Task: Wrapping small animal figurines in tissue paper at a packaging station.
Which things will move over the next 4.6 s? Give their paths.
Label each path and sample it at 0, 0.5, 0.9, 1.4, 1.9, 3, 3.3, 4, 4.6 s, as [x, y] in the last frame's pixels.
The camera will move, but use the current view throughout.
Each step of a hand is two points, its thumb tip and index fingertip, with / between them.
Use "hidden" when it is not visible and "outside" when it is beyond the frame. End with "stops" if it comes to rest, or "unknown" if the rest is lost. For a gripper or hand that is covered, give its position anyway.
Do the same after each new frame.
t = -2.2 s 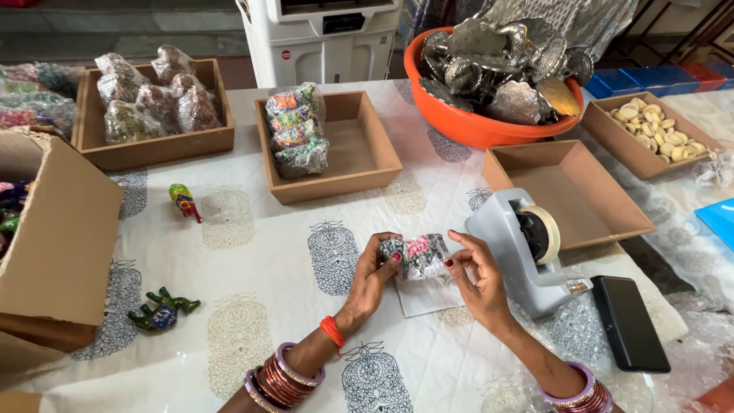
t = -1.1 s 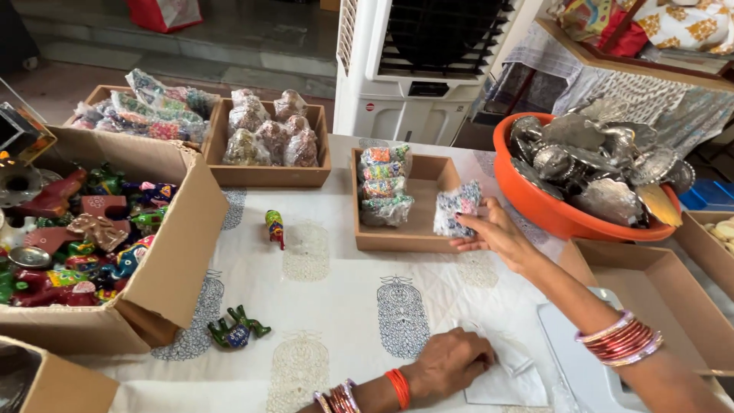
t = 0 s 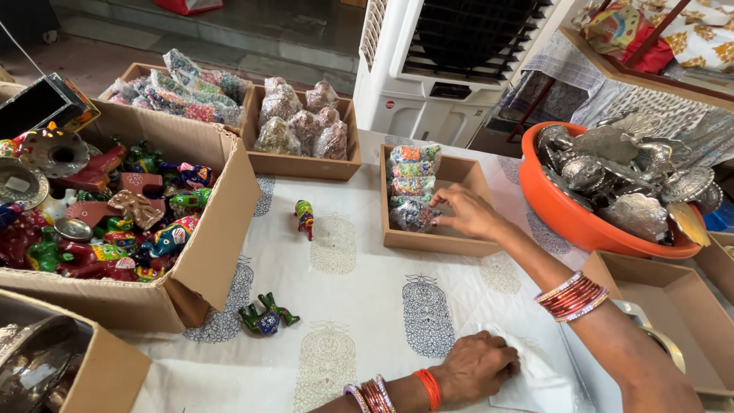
white tissue paper: [534, 379] [534, 379] [534, 379] [534, 379] [534, 379] [534, 379] [534, 379] [526, 356] [533, 348]
left hand: [505, 375]/[511, 370] [505, 375]/[508, 366] [505, 374]/[510, 370] [503, 375]/[511, 370] [501, 373]/[508, 370] [541, 388]/[547, 382] [508, 364]/[514, 358] [362, 313]/[364, 306] [272, 259]/[277, 252]
right hand: [435, 224]/[435, 205] [436, 226]/[427, 209] [432, 227]/[427, 211] [432, 229]/[425, 207] [524, 193]/[571, 159] outside/[653, 401] outside/[582, 383] [502, 389]/[510, 345] [512, 371]/[519, 330]

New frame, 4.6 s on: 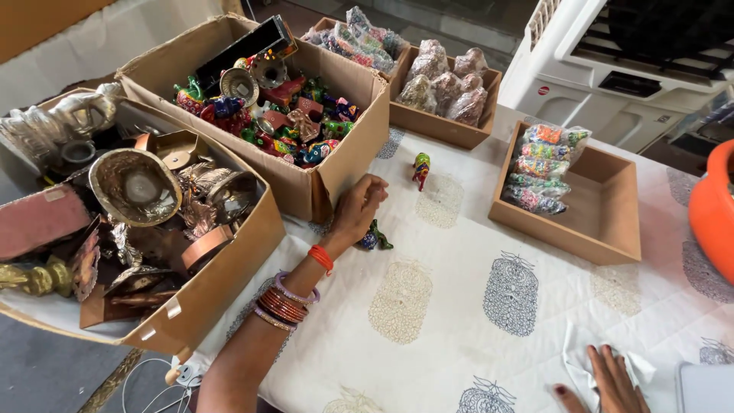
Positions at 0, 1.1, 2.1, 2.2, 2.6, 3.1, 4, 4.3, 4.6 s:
white tissue paper: [599, 367] [506, 301] [639, 303] [637, 312] [587, 362] [678, 372] outside [607, 360] [527, 345]
red and yellow painted elephant figurine: [421, 170] hidden [515, 307] [527, 317] [544, 380] [528, 361] [518, 360] [510, 347] [501, 339]
left hand: [379, 191]/[383, 187] [419, 176]/[429, 164] [508, 306]/[524, 299] [523, 317]/[538, 307] [550, 377]/[562, 365] [533, 368]/[544, 355] [521, 366]/[533, 356] [511, 350]/[521, 343] [490, 350]/[504, 340]
right hand: [566, 382]/[591, 349] [497, 325]/[503, 289] [675, 318]/[655, 295] [664, 332]/[638, 310] [585, 394]/[603, 352] [726, 386]/[676, 339] outside outside/[701, 389] [518, 366]/[541, 331]

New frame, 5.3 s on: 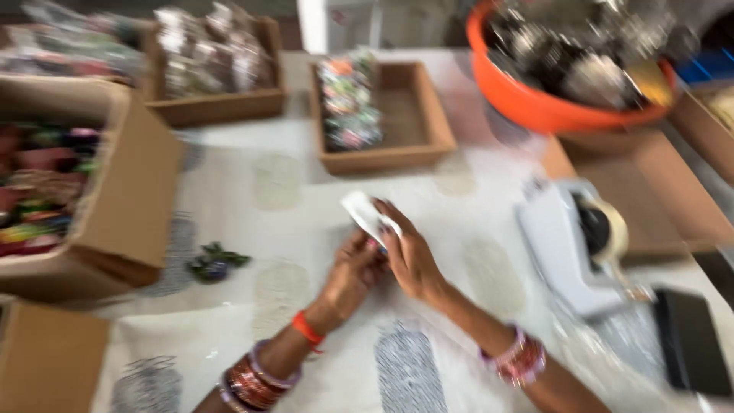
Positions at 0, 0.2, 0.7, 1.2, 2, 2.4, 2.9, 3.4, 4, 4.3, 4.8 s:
white tissue paper: [366, 215] [358, 212] [390, 221] [381, 232] [402, 224] [404, 233] [406, 227] [417, 221] [416, 222] [382, 232] [377, 236]
red and yellow painted elephant figurine: [373, 243] [374, 248] [390, 244] [386, 237] [379, 226] [379, 226] [380, 222] [386, 223] [382, 221] [362, 214] [365, 206]
left hand: [372, 241]/[379, 224] [372, 232]/[377, 213] [387, 238]/[393, 223] [370, 234]/[375, 221] [380, 237]/[377, 212] [365, 230]/[373, 210] [374, 233]/[374, 221] [375, 232]/[373, 223] [371, 227]/[374, 215] [362, 228]/[365, 221] [360, 227]/[365, 222]
right hand: [390, 232]/[381, 202] [377, 250]/[366, 211] [396, 240]/[387, 208] [388, 256]/[382, 218] [398, 241]/[389, 227] [397, 247]/[389, 216] [403, 242]/[399, 209] [412, 236]/[406, 226] [413, 231]/[406, 223] [396, 262]/[376, 225] [402, 260]/[372, 230]

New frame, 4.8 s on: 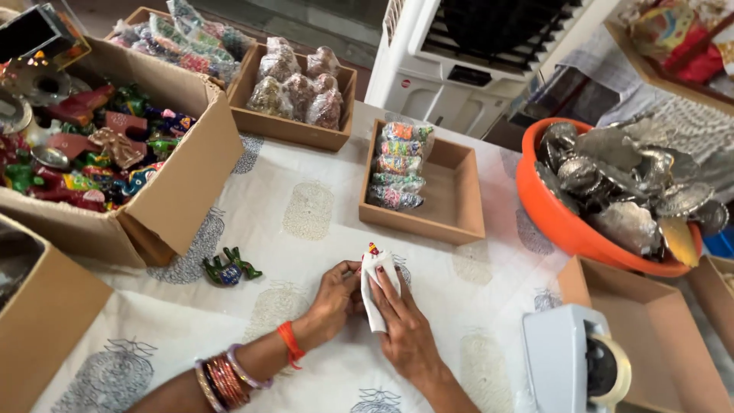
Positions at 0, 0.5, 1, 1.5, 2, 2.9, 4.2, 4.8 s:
white tissue paper: [376, 285] [389, 280] [381, 278] [415, 263] [398, 257] [379, 269] [393, 272] [375, 275]
red and yellow painted elephant figurine: [373, 252] [378, 256] [385, 255] [392, 255] [387, 240] [373, 240] [379, 247] [371, 246]
left hand: [361, 270]/[367, 267] [369, 267]/[374, 269] [367, 273]/[372, 273] [379, 253]/[382, 249] [380, 248]/[381, 244] [364, 252]/[369, 251] stops
right hand: [390, 315]/[374, 276] [395, 300]/[399, 266] [386, 307]/[382, 269] [408, 270]/[401, 267] [395, 282]/[401, 245] [389, 294]/[382, 261] [390, 292]/[412, 257] [378, 299]/[390, 261]

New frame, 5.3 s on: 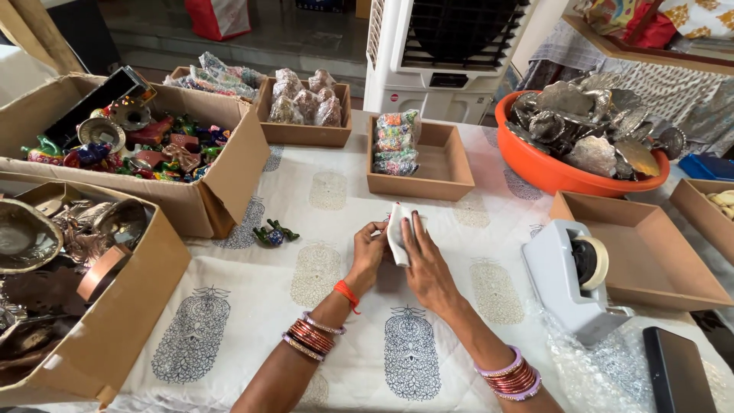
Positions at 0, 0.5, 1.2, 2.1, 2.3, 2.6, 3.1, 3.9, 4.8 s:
white tissue paper: [397, 234] [414, 232] [431, 239] [409, 237] [421, 235] [400, 239] [399, 242] [413, 234] [415, 230]
red and yellow painted elephant figurine: [396, 224] [403, 227] [414, 233] [397, 230] [408, 238] [391, 227] [390, 228] [405, 238] [403, 231]
left hand: [388, 227]/[392, 229] [395, 234]/[397, 233] [404, 236]/[404, 234] [402, 238]/[398, 231] [408, 242]/[406, 235] [395, 236]/[393, 230] [394, 236]/[392, 230] [408, 243]/[404, 237] [401, 239]/[398, 232]
right hand: [401, 253]/[405, 219] [411, 245]/[420, 217] [428, 241]/[423, 249] [405, 255]/[417, 224] [415, 252]/[426, 220] [403, 265]/[410, 226] [401, 271]/[410, 229] [412, 250]/[428, 220] [402, 255]/[417, 223]

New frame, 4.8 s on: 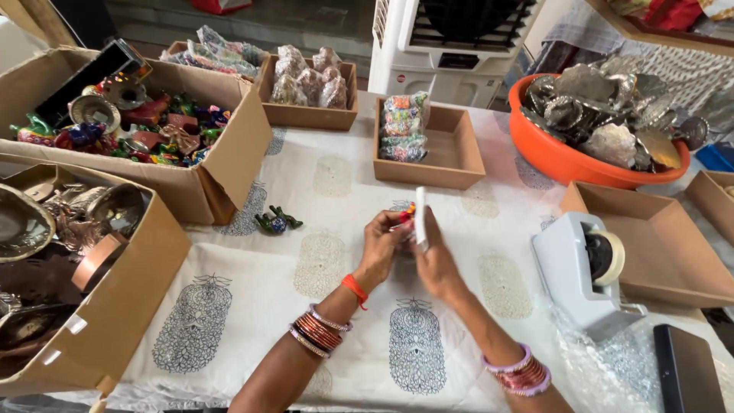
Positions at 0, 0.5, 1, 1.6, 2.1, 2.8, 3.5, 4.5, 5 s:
white tissue paper: [421, 216] [426, 217] [415, 225] [416, 224] [439, 225] [417, 216] [419, 214] [430, 217] [432, 220]
red and yellow painted elephant figurine: [408, 216] [411, 218] hidden hidden [423, 229] [416, 227] [409, 226] [415, 227] [422, 228]
left hand: [406, 224]/[403, 217] [408, 226]/[405, 217] [411, 236]/[419, 227] [413, 239]/[421, 233] [415, 234]/[416, 216] [410, 234]/[411, 206] [410, 232]/[409, 209] [416, 238]/[417, 215] [421, 241]/[422, 217]
right hand: [408, 241]/[423, 208] [418, 238]/[432, 207] [414, 245]/[422, 201] [416, 239]/[421, 203] [450, 223]/[450, 243] [419, 240]/[424, 208] [417, 236]/[421, 208] [423, 231]/[429, 207] [432, 232]/[433, 212]

